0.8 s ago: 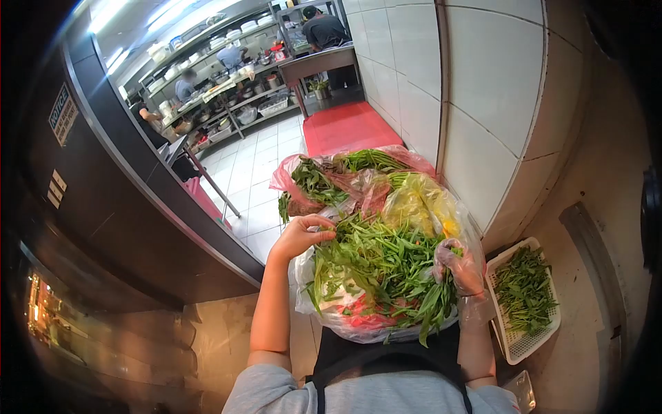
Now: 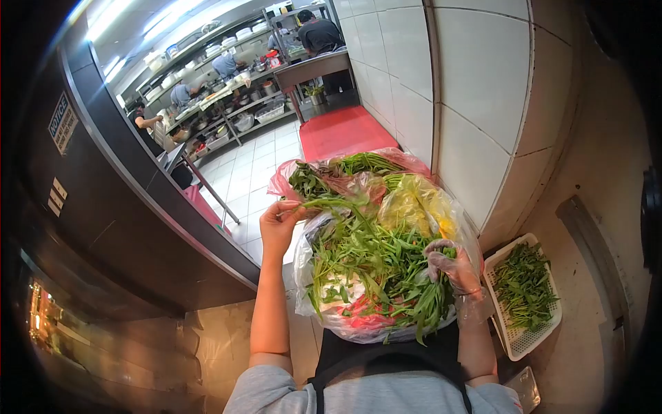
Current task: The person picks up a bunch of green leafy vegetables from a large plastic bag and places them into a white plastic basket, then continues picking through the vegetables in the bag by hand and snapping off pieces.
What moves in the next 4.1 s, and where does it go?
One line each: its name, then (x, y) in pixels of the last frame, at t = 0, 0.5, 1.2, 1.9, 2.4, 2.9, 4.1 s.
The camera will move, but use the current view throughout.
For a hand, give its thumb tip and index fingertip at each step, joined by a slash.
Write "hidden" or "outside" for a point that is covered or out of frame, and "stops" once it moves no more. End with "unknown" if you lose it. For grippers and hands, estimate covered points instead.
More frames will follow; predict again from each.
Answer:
bunch of green leafy stems: (432, 296) (421, 287) (418, 252) (432, 259) (399, 276) (401, 280) (431, 300)
single long leafy green stalk: (341, 207) (372, 197) (383, 216) (357, 242) (391, 261) hidden hidden
left hand: (303, 210)/(299, 206) (319, 213)/(312, 212) (350, 231)/(341, 231) (315, 232)/(311, 226) (388, 252)/(383, 240) (391, 256)/(394, 231) (317, 249)/(309, 249)
right hand: (431, 255)/(430, 251) (398, 244)/(394, 236) (382, 231)/(381, 219) (447, 213)/(447, 210) (387, 237)/(386, 228) (395, 248)/(397, 236) (426, 266)/(426, 259)

